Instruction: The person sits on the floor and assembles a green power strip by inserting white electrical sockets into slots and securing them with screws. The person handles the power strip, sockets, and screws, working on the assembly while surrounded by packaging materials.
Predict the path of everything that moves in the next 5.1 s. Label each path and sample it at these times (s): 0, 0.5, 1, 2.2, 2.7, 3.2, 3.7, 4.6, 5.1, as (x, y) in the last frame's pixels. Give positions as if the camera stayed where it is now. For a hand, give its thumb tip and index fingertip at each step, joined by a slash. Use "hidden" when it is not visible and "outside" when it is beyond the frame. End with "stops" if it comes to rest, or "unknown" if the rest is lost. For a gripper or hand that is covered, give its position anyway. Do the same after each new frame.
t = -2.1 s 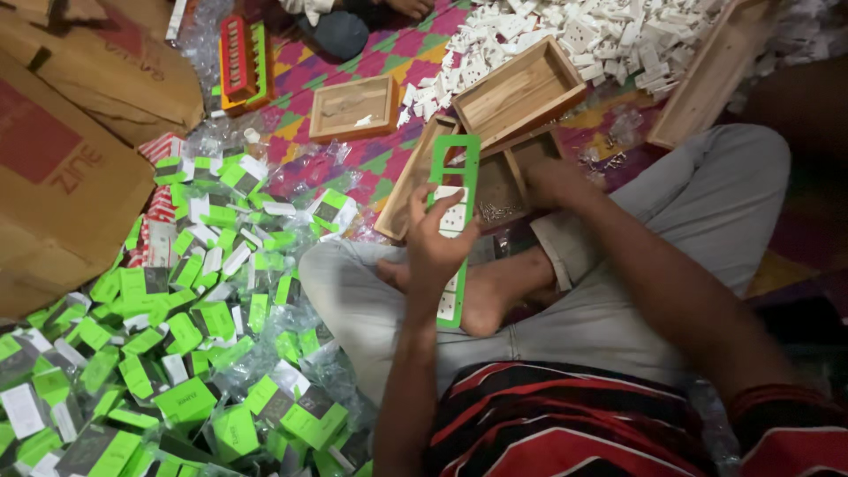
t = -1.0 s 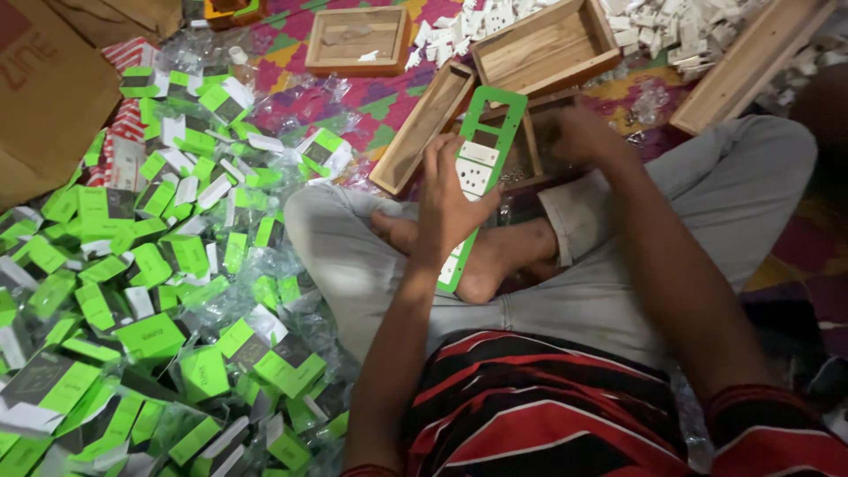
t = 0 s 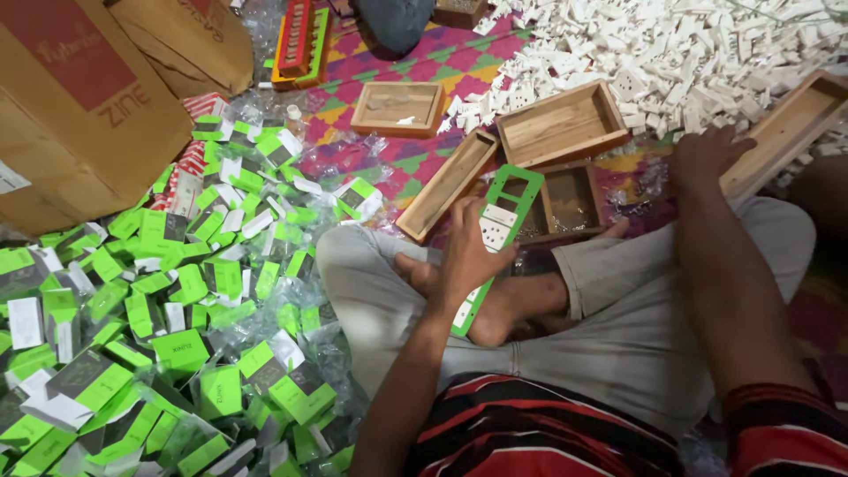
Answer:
green power strip faceplate: (490, 249) (490, 251) (494, 242) (485, 241) (487, 236) (495, 231) (491, 233) stops
white switch module: hidden hidden (604, 155) (522, 215) (519, 206) (528, 199) (523, 201) (516, 207) (518, 209)
left hand: (514, 246)/(484, 198) (513, 249)/(483, 201) (520, 257)/(487, 189) (514, 262)/(493, 191) (515, 251)/(498, 190) (522, 247)/(496, 188) (525, 242)/(502, 189) (522, 238)/(487, 187) (522, 241)/(490, 189)
right hand: (684, 153)/(691, 143) (691, 162)/(700, 146) (618, 156)/(621, 152) (531, 214)/(523, 199) (525, 207)/(530, 191) (537, 200)/(545, 190) (532, 204)/(546, 188) (581, 231)/(573, 218) (573, 205)/(579, 197)

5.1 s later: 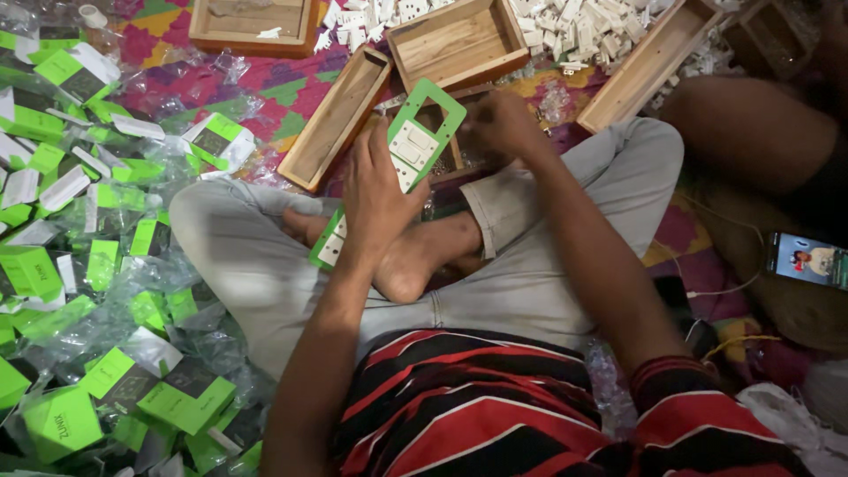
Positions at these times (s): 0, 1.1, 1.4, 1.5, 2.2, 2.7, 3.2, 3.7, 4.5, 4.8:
green power strip faceplate: (388, 175) (382, 186) (386, 199) (387, 192) (384, 199) (382, 200) (382, 195) stops
white switch module: (417, 138) (422, 152) (430, 166) (430, 157) (428, 165) (430, 167) (426, 158) (429, 156) (430, 159) (431, 162)
left hand: (425, 175)/(384, 116) (420, 187)/(395, 121) (429, 199)/(412, 135) (428, 195)/(408, 134) (430, 195)/(411, 134) (430, 198)/(411, 138) (427, 194)/(401, 135) stops
right hand: (467, 130)/(473, 121) (427, 141)/(427, 131) (428, 146)/(430, 135) (431, 150)/(435, 136) (420, 147)/(429, 135) (420, 143)/(424, 131) (430, 134)/(437, 122) (432, 136)/(440, 129) (424, 147)/(432, 135) (423, 149)/(429, 138)

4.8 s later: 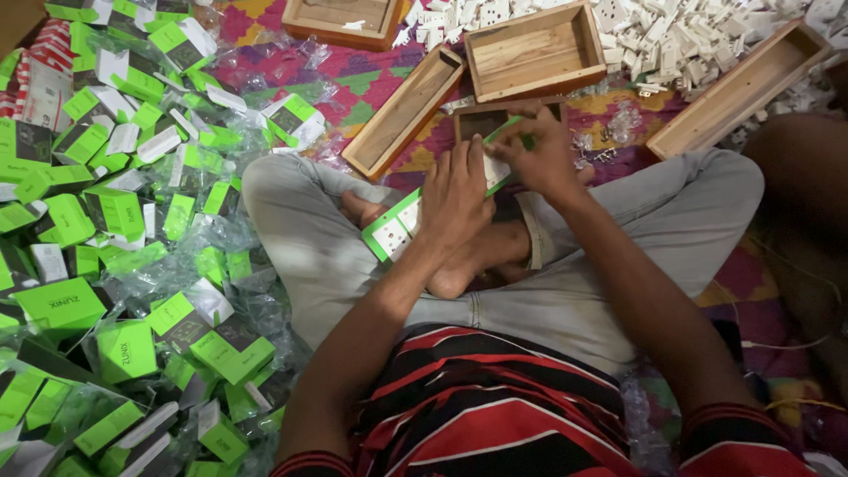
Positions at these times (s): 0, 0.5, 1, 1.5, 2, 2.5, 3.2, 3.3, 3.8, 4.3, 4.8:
green power strip faceplate: (450, 189) (451, 188) (440, 197) (438, 200) (439, 196) (437, 196) (438, 193) (435, 196) (423, 167) (426, 159) (426, 184)
white switch module: (497, 166) (497, 165) (495, 166) (493, 167) (492, 168) (484, 168) (486, 164) (485, 162) (445, 127) (446, 126) (420, 146)
left hand: (485, 195)/(476, 135) (487, 197)/(475, 134) (481, 187)/(481, 141) (478, 195)/(470, 140) (490, 199)/(472, 139) (475, 154)/(458, 153) (473, 155)/(454, 160) (473, 155)/(455, 157) (421, 116)/(420, 131) (420, 112)/(424, 122) (409, 142)/(439, 153)
right hand: (490, 153)/(498, 142) (493, 156)/(501, 144) (493, 162)/(498, 146) (481, 158)/(494, 156) (483, 156)/(497, 143) (486, 146)/(487, 140) (493, 138)/(492, 127) (497, 129)/(493, 135) (496, 145)/(501, 137) (517, 160)/(528, 166) (525, 155)/(529, 161)

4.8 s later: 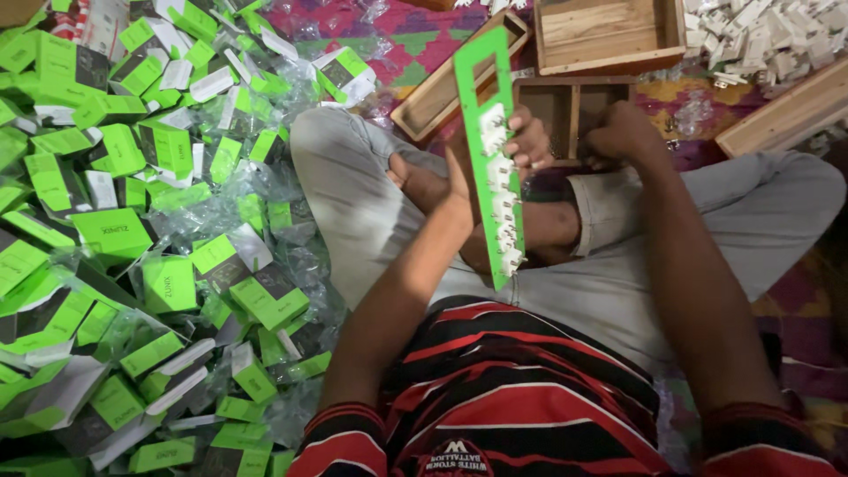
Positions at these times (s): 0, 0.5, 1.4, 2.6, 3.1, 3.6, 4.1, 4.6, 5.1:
green power strip faceplate: (493, 159) (500, 166) (518, 169) (528, 165) (530, 165) (524, 163) (529, 166) (525, 169) (513, 171)
white switch module: (493, 118) (500, 128) (525, 131) (541, 120) (544, 119) (535, 117) (533, 115) (529, 117) (509, 117)
left hand: (482, 112)/(511, 128) (489, 120)/(516, 135) (509, 117)/(546, 133) (524, 116)/(542, 119) (525, 118)/(543, 122) (514, 116)/(536, 119) (505, 102)/(553, 110) (498, 103)/(547, 119) (519, 103)/(495, 92)
right hand: (588, 142)/(591, 149) (595, 129)/(597, 128) (557, 120)/(558, 107) (557, 124)/(561, 108) (557, 122)/(562, 107) (611, 111)/(572, 106) (623, 110)/(571, 71) (630, 103)/(564, 105) (582, 149)/(580, 135)

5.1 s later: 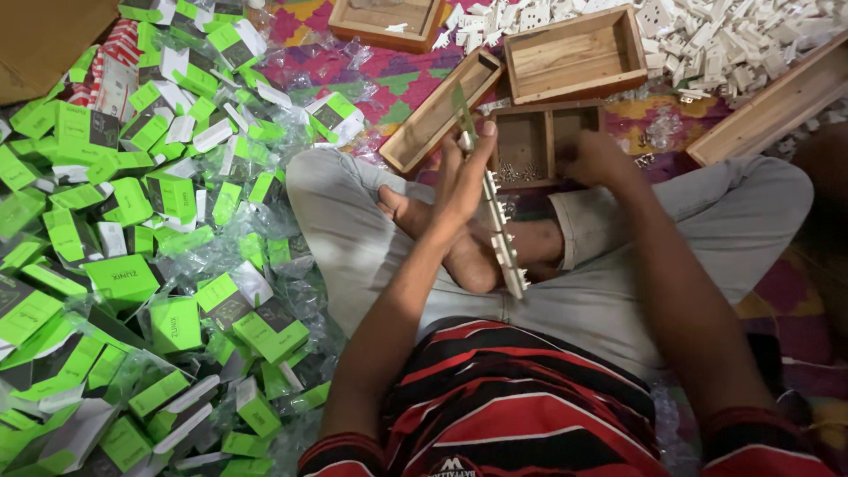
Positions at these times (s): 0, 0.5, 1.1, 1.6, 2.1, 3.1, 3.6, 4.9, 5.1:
white switch module: (478, 145) (459, 146) (466, 146) (470, 149) (469, 149) (472, 145) (476, 145) stops
left hand: (487, 131)/(467, 122) (497, 130)/(475, 126) (471, 124)/(449, 106) (468, 125)/(456, 107) (478, 128)/(457, 106) (454, 122)/(444, 107) (462, 123)/(454, 128) (492, 134)/(458, 130) (491, 136)/(470, 127)
right hand: (561, 167)/(557, 154) (564, 174)/(554, 166) (570, 188)/(558, 175) (568, 184)/(564, 177) (544, 163)/(547, 151) (496, 176)/(497, 159) (501, 136)/(506, 127) (513, 135)/(512, 125) (515, 137)/(509, 126)

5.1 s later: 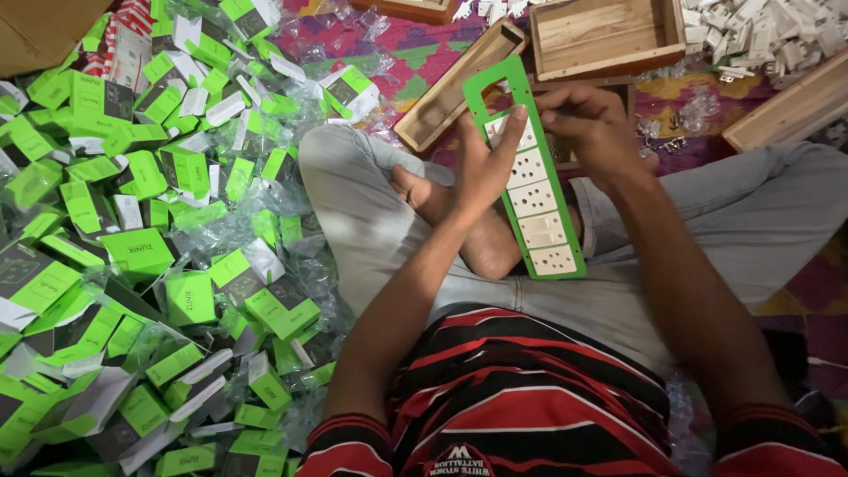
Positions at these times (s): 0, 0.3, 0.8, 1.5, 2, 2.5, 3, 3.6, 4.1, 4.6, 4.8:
green power strip faceplate: (526, 170) (529, 171) (511, 167) (522, 186) (533, 187) (543, 190) (538, 191) stops
white switch module: (509, 126) (510, 127) (487, 119) (518, 129) (535, 133) (550, 139) (544, 142) stops
left hand: (519, 116)/(497, 106) (526, 125)/(529, 128) (485, 119)/(492, 110) (498, 127)/(515, 139) (519, 129)/(540, 130) (532, 138)/(557, 135) (526, 136)/(557, 136) (521, 137)/(552, 142) stops
right hand: (545, 117)/(539, 105) (564, 126)/(547, 113) (595, 145)/(603, 138) (584, 154)/(597, 144) (602, 132)/(607, 121) (575, 131)/(575, 118) (559, 144)/(560, 128) stops

